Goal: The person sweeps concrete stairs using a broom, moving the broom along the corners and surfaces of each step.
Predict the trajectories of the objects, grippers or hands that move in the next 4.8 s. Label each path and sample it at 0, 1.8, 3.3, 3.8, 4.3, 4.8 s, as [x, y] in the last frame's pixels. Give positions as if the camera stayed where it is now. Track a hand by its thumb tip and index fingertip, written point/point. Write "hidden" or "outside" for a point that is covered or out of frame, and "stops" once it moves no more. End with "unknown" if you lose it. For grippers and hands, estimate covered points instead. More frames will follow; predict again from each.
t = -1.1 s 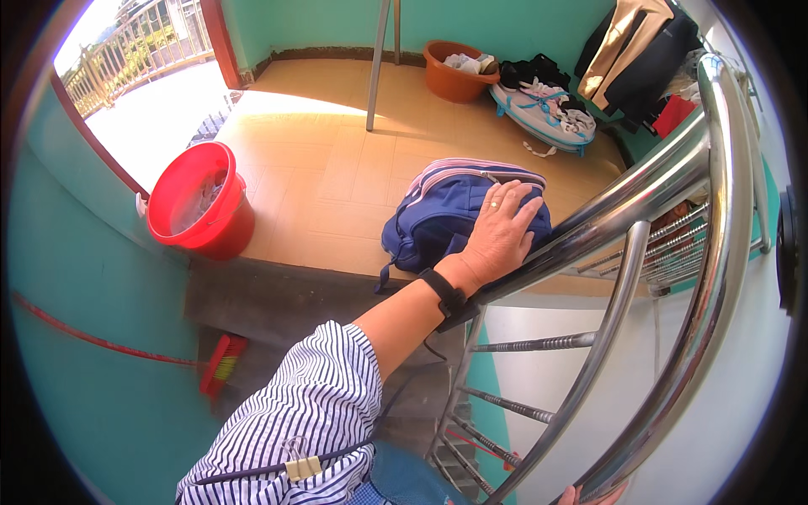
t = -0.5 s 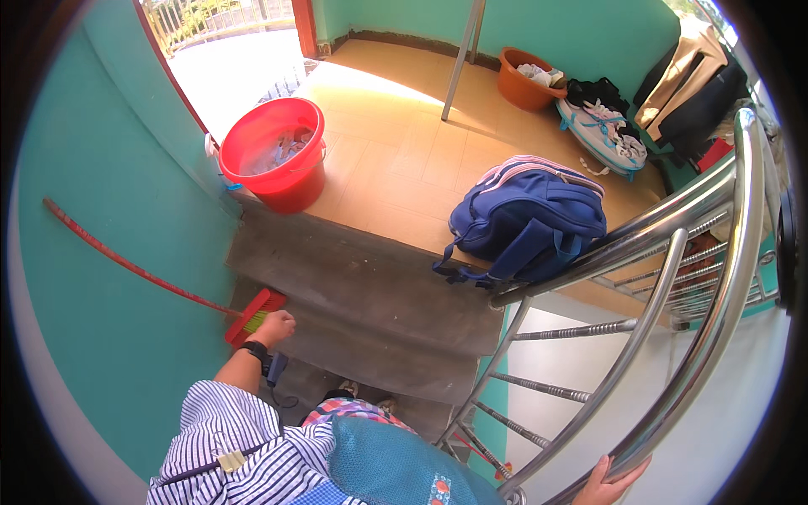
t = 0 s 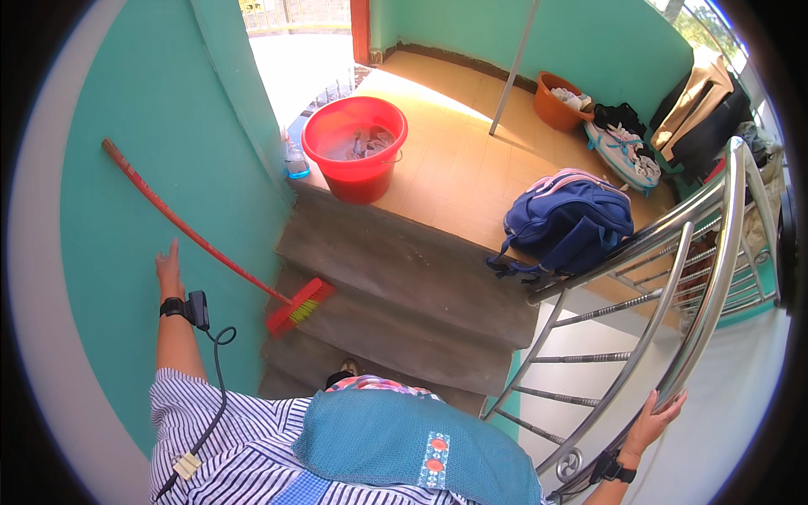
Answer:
red broom with green bristles: [217, 255] [403, 333] [357, 372] [250, 350] [250, 327] [261, 324]
left hand: [174, 240]/[162, 252] [310, 314]/[311, 325] [210, 404]/[211, 408] [94, 437]/[108, 447] [113, 368]/[128, 388] [138, 373]/[151, 391]
right hand: [658, 395]/[685, 390] [435, 323]/[434, 322] [374, 351]/[372, 346] [250, 328]/[246, 325] [253, 305]/[251, 304] [260, 301]/[258, 301]

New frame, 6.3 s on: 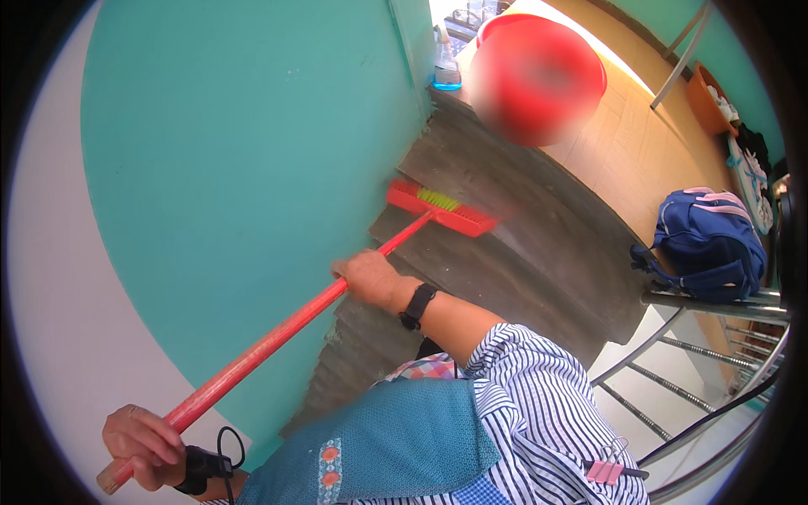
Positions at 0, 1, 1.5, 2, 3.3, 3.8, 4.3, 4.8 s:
red broom with green bristles: [331, 293] [573, 375] [566, 355] [628, 408] [632, 380] [546, 392] [614, 402] [589, 419]
left hand: [139, 456]/[155, 464] [543, 442]/[518, 420] [602, 407]/[577, 400] [767, 299]/[682, 303] unknown
right hand: [344, 284]/[343, 275] [552, 360]/[553, 360] [542, 344]/[543, 341] [591, 380]/[601, 371] [657, 374]/[670, 374] [515, 365]/[517, 359] [606, 419]/[621, 419] [550, 373]/[554, 371]

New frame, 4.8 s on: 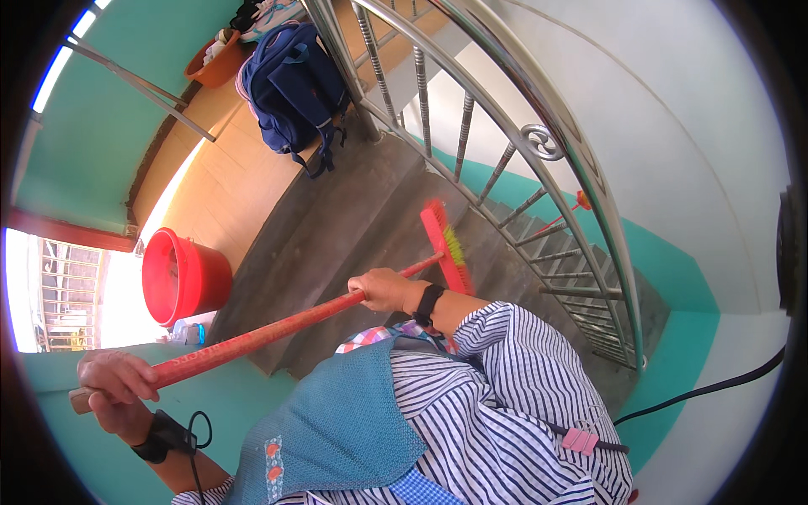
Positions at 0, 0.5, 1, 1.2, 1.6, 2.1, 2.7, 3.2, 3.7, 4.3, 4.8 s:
red broom with green bristles: [335, 306] [406, 291] [384, 272] [378, 254] [412, 292] [413, 266] [432, 310] [427, 328] [396, 395] [412, 385] [458, 356]
left hand: [97, 387]/[133, 392] [280, 303]/[289, 318] [107, 393]/[113, 379] [146, 350]/[151, 352] [201, 283]/[207, 299] [227, 272]/[229, 300] [347, 297]/[340, 316] [333, 441]/[328, 437] outside [240, 469]/[249, 474] [383, 416]/[383, 414]
right hand: [366, 297]/[367, 292] [441, 286]/[442, 286] [392, 271]/[395, 267] [391, 260]/[391, 256] [432, 312]/[435, 308] [435, 282]/[436, 279] [463, 319]/[462, 316] [440, 291]/[441, 289] [404, 357]/[400, 353] [420, 354]/[421, 349] [476, 323]/[476, 322]

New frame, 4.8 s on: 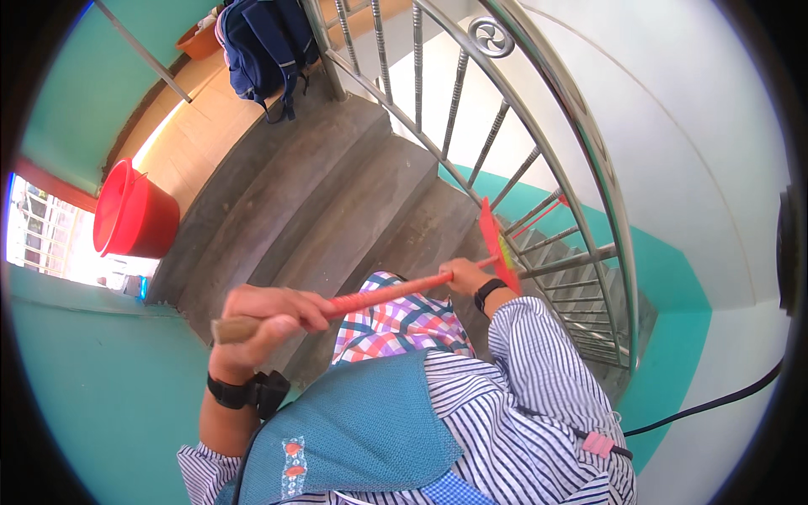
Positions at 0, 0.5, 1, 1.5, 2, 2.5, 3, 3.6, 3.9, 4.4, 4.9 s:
red broom with green bristles: [410, 288] [423, 271] [417, 307] [454, 283] [441, 296] [381, 297] [340, 313] [303, 310] [268, 397] [265, 369] [270, 465]
left hand: [262, 310]/[273, 325] [258, 336]/[264, 345] [287, 253]/[286, 294] [414, 313]/[403, 310] [368, 294]/[353, 309] [238, 391]/[245, 377] [257, 379]/[265, 387] [250, 441]/[252, 445] outside outside outside
right hand: [439, 275]/[438, 275] [448, 259]/[447, 257] [444, 317]/[443, 315] [468, 275]/[470, 274] [454, 294]/[454, 290] [399, 280]/[399, 276] [370, 294]/[370, 295] [334, 280]/[334, 280] [296, 387]/[293, 386] [276, 317]/[271, 315] [275, 421]/[271, 421]

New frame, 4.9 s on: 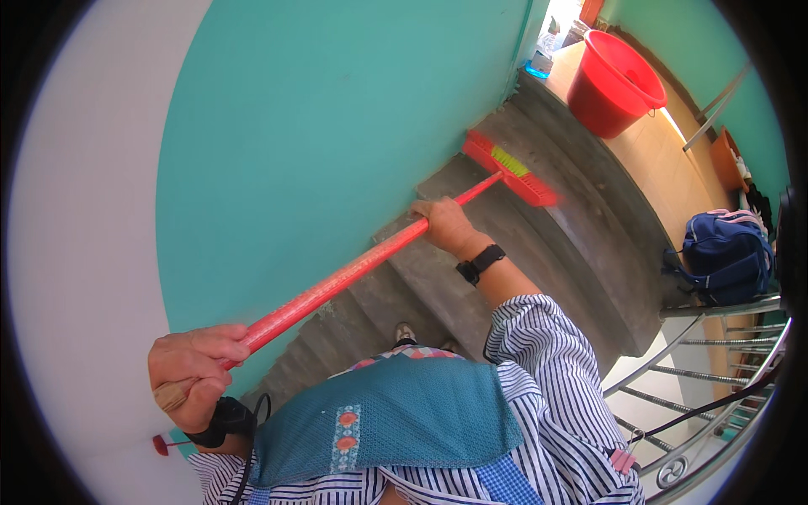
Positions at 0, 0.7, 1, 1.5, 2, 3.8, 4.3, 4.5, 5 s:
red broom with green bristles: [398, 241] [398, 257] [381, 228] [377, 231] [366, 247] [347, 324] [357, 279] [335, 287] [395, 303]
left hand: [217, 384]/[221, 379] [263, 316]/[260, 319] [255, 307]/[255, 313] [238, 309]/[242, 322] [243, 325]/[250, 336] unknown
right hand: [418, 225]/[417, 219] [441, 243]/[438, 237] [415, 215]/[412, 210] [401, 226]/[396, 224] [400, 235]/[396, 232] [360, 303]/[341, 290] [388, 265]/[382, 261] [356, 284]/[345, 274] [442, 296]/[438, 285]

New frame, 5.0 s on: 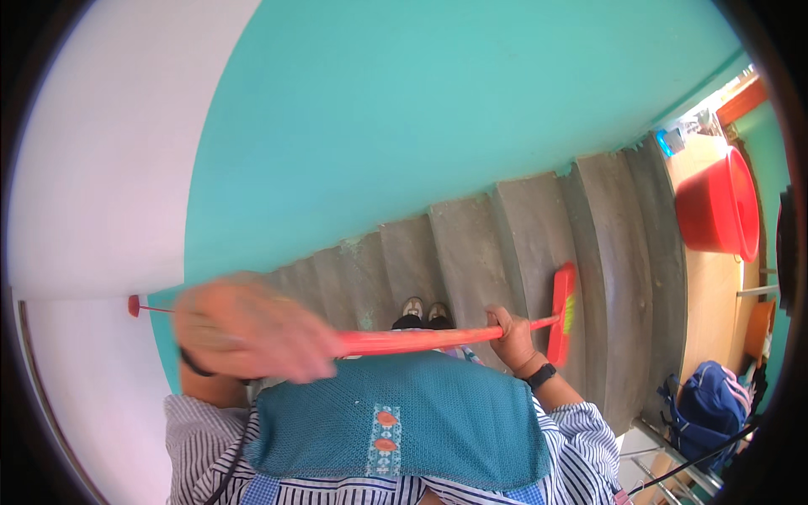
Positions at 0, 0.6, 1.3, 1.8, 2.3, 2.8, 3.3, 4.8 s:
red broom with green bristles: [448, 337] [319, 370] [320, 360] [337, 416] [362, 348] [386, 364] [395, 400] [347, 294]
left hand: [249, 391]/[270, 404] [158, 500]/[173, 480] [246, 461]/[251, 455] [201, 470]/[203, 465] [199, 382]/[207, 392] [186, 301]/[182, 313] [286, 350]/[276, 356] [164, 332]/[167, 340]
right hand: [480, 323]/[482, 311] [385, 325]/[373, 318] [371, 294]/[364, 292] [406, 396]/[396, 382] [417, 336]/[411, 325] [418, 371]/[421, 355] [416, 392]/[423, 388] [380, 269]/[380, 261]

